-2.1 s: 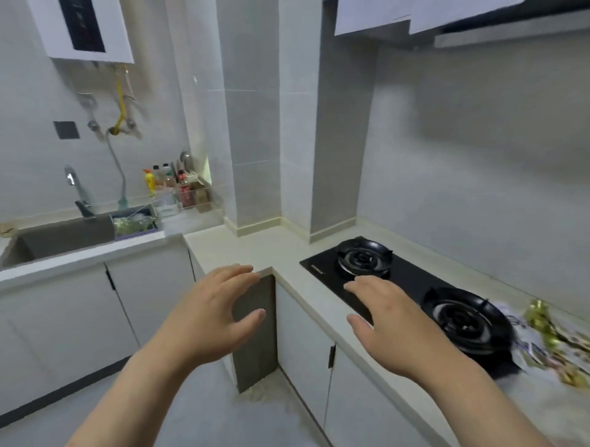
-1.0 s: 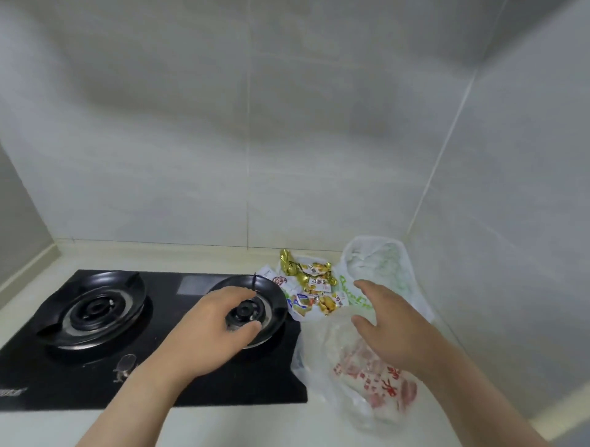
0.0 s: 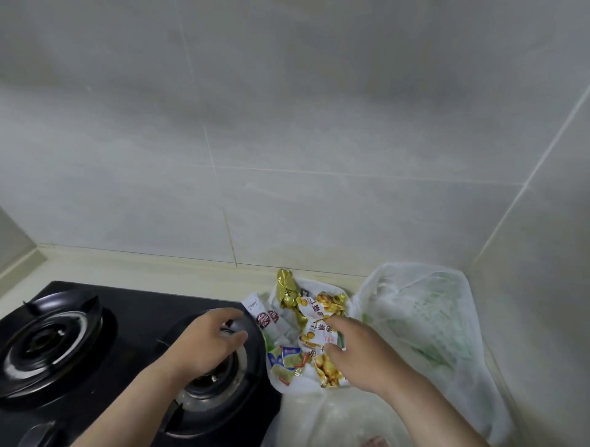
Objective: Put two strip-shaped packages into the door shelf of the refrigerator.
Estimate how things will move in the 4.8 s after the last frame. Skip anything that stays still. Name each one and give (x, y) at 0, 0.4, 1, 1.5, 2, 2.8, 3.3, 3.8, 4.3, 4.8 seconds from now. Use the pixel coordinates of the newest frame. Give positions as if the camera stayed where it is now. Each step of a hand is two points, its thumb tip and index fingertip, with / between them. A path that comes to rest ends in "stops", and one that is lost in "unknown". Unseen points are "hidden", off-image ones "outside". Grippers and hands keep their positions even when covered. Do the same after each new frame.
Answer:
white stick packets with red logo: (267, 322) (267, 322) (272, 325) (277, 312) (283, 293) (266, 296) (264, 297) (260, 298) (243, 305) (119, 351)
black stick packet with orange ends: hidden hidden (303, 288) hidden hidden hidden (311, 310) (308, 285) (299, 294) (193, 340)
left hand: (243, 333)/(247, 312) (256, 296)/(254, 281) (259, 304)/(262, 289) (270, 298)/(270, 290) (281, 268)/(277, 265) (268, 280)/(271, 283) (267, 281)/(269, 285) (263, 281)/(264, 286) (247, 286)/(251, 293) (120, 318)/(132, 327)
right hand: (325, 339)/(321, 310) (314, 330)/(312, 313) (321, 331)/(308, 330) (308, 302)/(303, 298) (282, 300)/(283, 296) (307, 301)/(312, 313) (308, 292)/(321, 303) (302, 286)/(307, 287) (290, 279)/(292, 282) (190, 314)/(177, 314)

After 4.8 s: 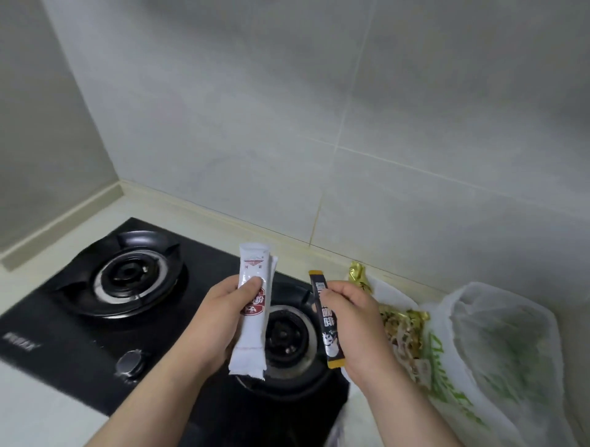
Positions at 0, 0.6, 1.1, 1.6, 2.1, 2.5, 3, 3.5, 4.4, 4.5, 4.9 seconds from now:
white stick packets with red logo: (254, 311) (56, 441) hidden hidden hidden hidden hidden hidden hidden hidden hidden
black stick packet with orange ends: (326, 319) (158, 402) outside hidden hidden hidden hidden hidden hidden hidden hidden
left hand: (259, 279)/(270, 292) (33, 404)/(50, 431) unknown
right hand: (321, 292)/(313, 290) (144, 364)/(132, 367) outside unknown

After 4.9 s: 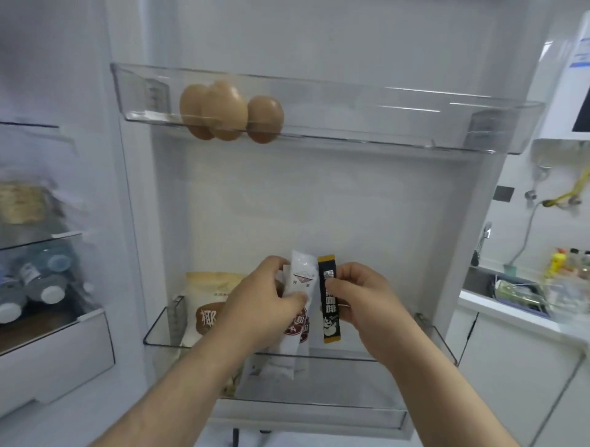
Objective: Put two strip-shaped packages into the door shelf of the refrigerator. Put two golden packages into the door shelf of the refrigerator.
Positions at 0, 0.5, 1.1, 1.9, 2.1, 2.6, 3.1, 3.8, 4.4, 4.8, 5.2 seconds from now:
white stick packets with red logo: (296, 315) (296, 325) (291, 336) (291, 327) (290, 333) (287, 335) stops
black stick packet with orange ends: (329, 299) (330, 316) (330, 320) (322, 329) (323, 331) (320, 335) (315, 337) (319, 350) (323, 359) stops
left hand: (304, 290)/(299, 268) (304, 302)/(309, 281) (303, 293)/(302, 264) (302, 281)/(300, 268) (302, 292)/(296, 277) (223, 319)/(221, 318) (296, 296)/(285, 278) (298, 291)/(280, 283) (293, 297)/(278, 303) (301, 293)/(296, 301) (393, 320)/(387, 284)
right hand: (326, 284)/(327, 285) (324, 297)/(322, 297) (328, 303)/(324, 299) (320, 313)/(307, 311) (321, 313)/(311, 313) (318, 317)/(311, 317) (315, 323)/(301, 317) (325, 336)/(314, 339) (327, 332)/(333, 340) (349, 322)/(351, 326) (441, 329)/(424, 310)

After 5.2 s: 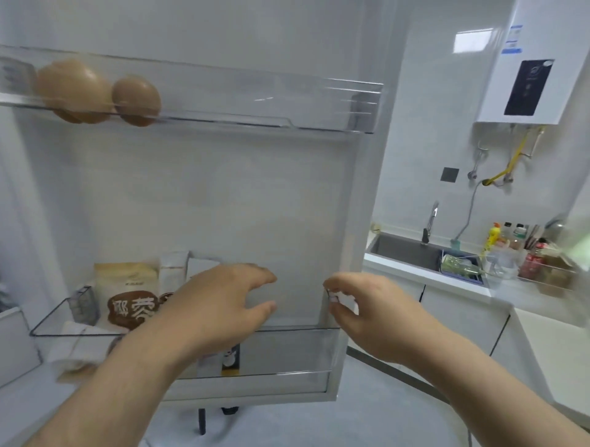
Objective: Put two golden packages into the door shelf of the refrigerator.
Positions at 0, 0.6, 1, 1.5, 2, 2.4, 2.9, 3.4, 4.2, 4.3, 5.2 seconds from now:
left hand: (280, 293)/(284, 260) (510, 338)/(503, 302) outside outside unknown
right hand: (329, 298)/(320, 282) outside/(571, 318) outside unknown

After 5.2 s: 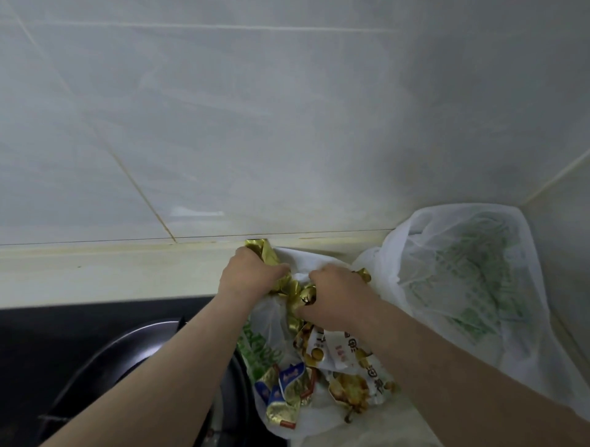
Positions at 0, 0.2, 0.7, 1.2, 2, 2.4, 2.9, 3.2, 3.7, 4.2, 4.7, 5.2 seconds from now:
narrow gold foil package: (265, 258) (267, 258) (257, 259) (248, 273) outside hidden hidden hidden hidden hidden hidden hidden
wide gold foil package: (301, 299) (300, 298) (301, 295) (318, 266) outside outside hidden hidden hidden hidden hidden hidden
left hand: (289, 265)/(268, 271) (286, 268)/(271, 271) (279, 266)/(263, 267) (251, 252)/(254, 257) outside unknown
right hand: (295, 303)/(313, 299) (290, 308)/(307, 289) (294, 305)/(310, 294) (305, 259)/(320, 245) outside unknown

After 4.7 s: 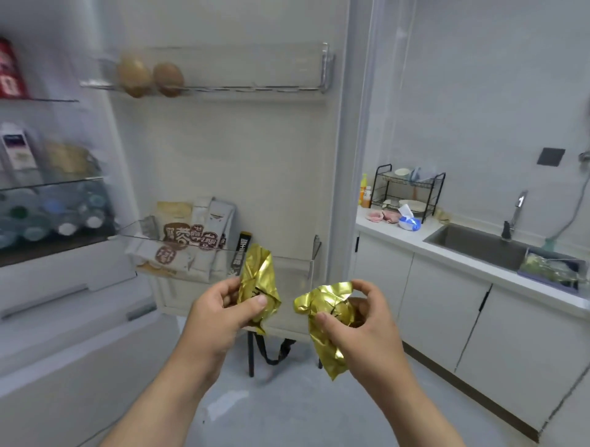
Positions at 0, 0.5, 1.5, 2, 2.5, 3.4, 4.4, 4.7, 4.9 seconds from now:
narrow gold foil package: (259, 287) (227, 256) (161, 33) (208, 13) (218, 71) (226, 74) (222, 73) stops
wide gold foil package: (329, 319) (300, 274) (220, 41) (246, 3) (271, 55) (283, 71) (278, 74) stops
left hand: (269, 302)/(258, 279) (240, 270)/(228, 252) (176, 56)/(157, 27) (203, 23)/(211, 15) (213, 63)/(227, 51) (205, 73)/(225, 68) (201, 69)/(221, 68) (208, 60)/(225, 45) (203, 56)/(222, 44)
right hand: (315, 316)/(344, 281) (287, 275)/(311, 238) (208, 50)/outside (231, 12)/outside (252, 52)/(249, 31) (270, 71)/(263, 62) (268, 76)/(267, 59) (269, 62)/(271, 47) (271, 53)/(274, 44)

